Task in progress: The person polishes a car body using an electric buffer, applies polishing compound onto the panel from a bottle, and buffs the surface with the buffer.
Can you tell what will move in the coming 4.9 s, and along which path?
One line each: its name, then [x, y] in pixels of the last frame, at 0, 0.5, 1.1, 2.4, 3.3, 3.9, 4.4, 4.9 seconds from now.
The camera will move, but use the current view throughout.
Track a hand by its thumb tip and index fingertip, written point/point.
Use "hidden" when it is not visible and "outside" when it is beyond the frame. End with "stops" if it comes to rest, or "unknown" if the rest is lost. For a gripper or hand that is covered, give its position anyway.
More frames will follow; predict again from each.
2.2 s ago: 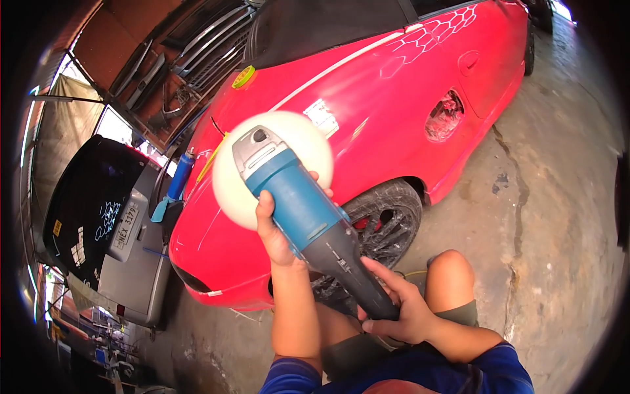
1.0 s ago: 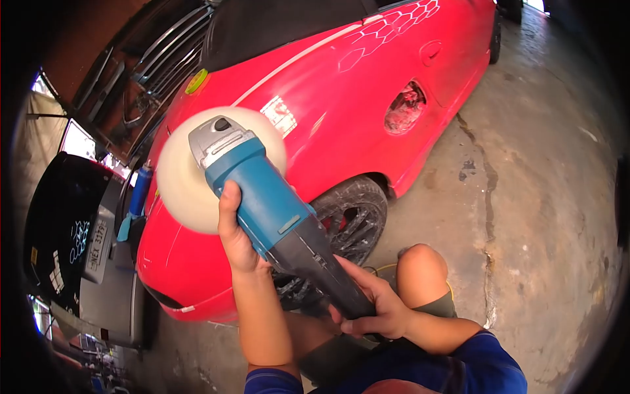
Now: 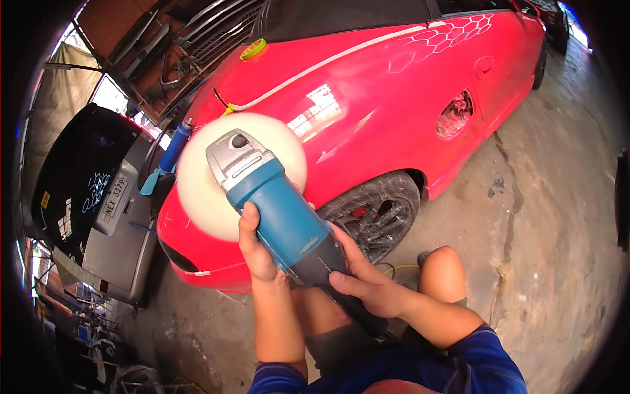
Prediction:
teal electric buffer with white foam pad: [273, 209] [309, 171] [342, 150] [273, 202] [326, 167] [292, 188] [277, 197] [309, 166]
left hand: [237, 204]/[280, 179] [267, 152]/[315, 136] [354, 148]/[344, 108] [290, 229]/[286, 182] [345, 195]/[343, 149] [314, 209]/[309, 170] [295, 217]/[290, 177] [329, 182]/[324, 146]
right hand: [327, 276]/[329, 226] [363, 290]/[360, 215] [373, 304]/[366, 280] [335, 333]/[333, 316] [369, 319]/[369, 298] [353, 328]/[351, 309] [349, 331]/[347, 310] [366, 316]/[364, 293]

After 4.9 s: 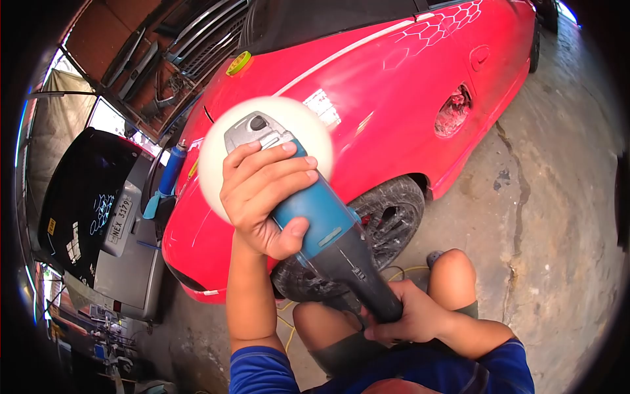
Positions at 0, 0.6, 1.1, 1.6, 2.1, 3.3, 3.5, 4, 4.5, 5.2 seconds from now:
teal electric buffer with white foam pad: [295, 195] [275, 211] [267, 213] [313, 177] [276, 217] [371, 195] [356, 210] [288, 254] [277, 282] [403, 204]
left hand: [313, 217]/[307, 175] [288, 232]/[283, 188] [277, 233]/[272, 191] [328, 192]/[327, 158] [286, 240]/[283, 201] [407, 227]/[395, 201] [390, 243]/[379, 223] [303, 295]/[293, 260] [274, 335]/[278, 289] [452, 253]/[440, 225]
right hand: [367, 337]/[364, 316] [354, 342]/[353, 322] [352, 343]/[352, 321] [371, 333]/[367, 310] [350, 348]/[349, 327] [403, 343]/[409, 326] [393, 350]/[399, 338] [364, 358]/[367, 346] [372, 356]/[376, 338] [417, 346]/[423, 331]

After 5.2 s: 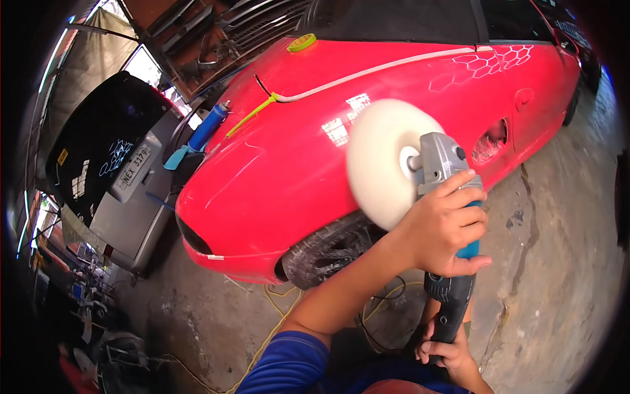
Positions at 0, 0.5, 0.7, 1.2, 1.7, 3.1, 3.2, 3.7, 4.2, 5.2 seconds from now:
teal electric buffer with white foam pad: [445, 207] [397, 226] [380, 232] [345, 249] [303, 264] [402, 208] [385, 214] [333, 243] [300, 260] [414, 165]
left hand: [482, 257]/[477, 229] [438, 284]/[433, 250] [422, 292]/[414, 255] [381, 307]/[371, 267] [323, 315]/[319, 277] [437, 260]/[428, 229] [422, 269]/[412, 235] [362, 290]/[356, 256] [313, 307]/[311, 271] [442, 189]/[438, 170]
right hand: [423, 346]/[431, 333] [399, 357]/[407, 348] [393, 360]/[399, 349] [377, 363]/[383, 351] [365, 364]/[368, 346] [407, 344]/[416, 333] [400, 347]/[407, 335] [377, 353]/[381, 336] [362, 356]/[366, 338] [430, 307]/[442, 294]

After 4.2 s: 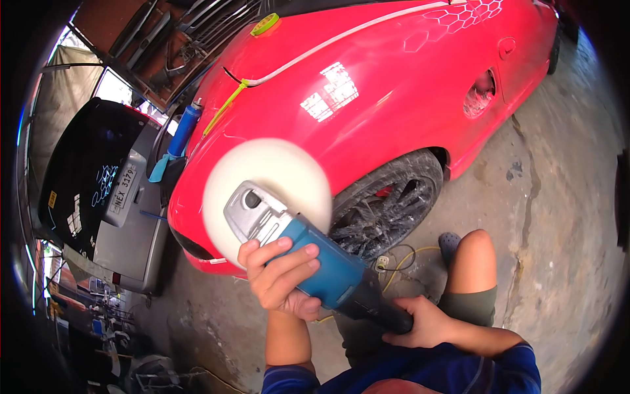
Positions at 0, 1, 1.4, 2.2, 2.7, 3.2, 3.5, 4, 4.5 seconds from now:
teal electric buffer with white foam pad: [300, 249] [407, 122] [314, 149] [328, 175] [415, 138] [335, 205] [321, 228] [408, 177] [408, 172]
left hand: [322, 302]/[314, 261] [446, 143]/[437, 122] [326, 178]/[323, 133] [346, 221]/[335, 170] [448, 178]/[447, 139] [348, 257]/[346, 215] [338, 281]/[333, 242] [433, 229]/[436, 194] [456, 200]/[439, 187]
right hand: [385, 339]/[386, 319] [449, 277]/[460, 260] [383, 290]/[393, 268] [402, 294]/[405, 266] [436, 272]/[450, 270] [390, 307]/[395, 292] [390, 309]/[398, 295] [429, 290]/[437, 283] [414, 291]/[424, 287]

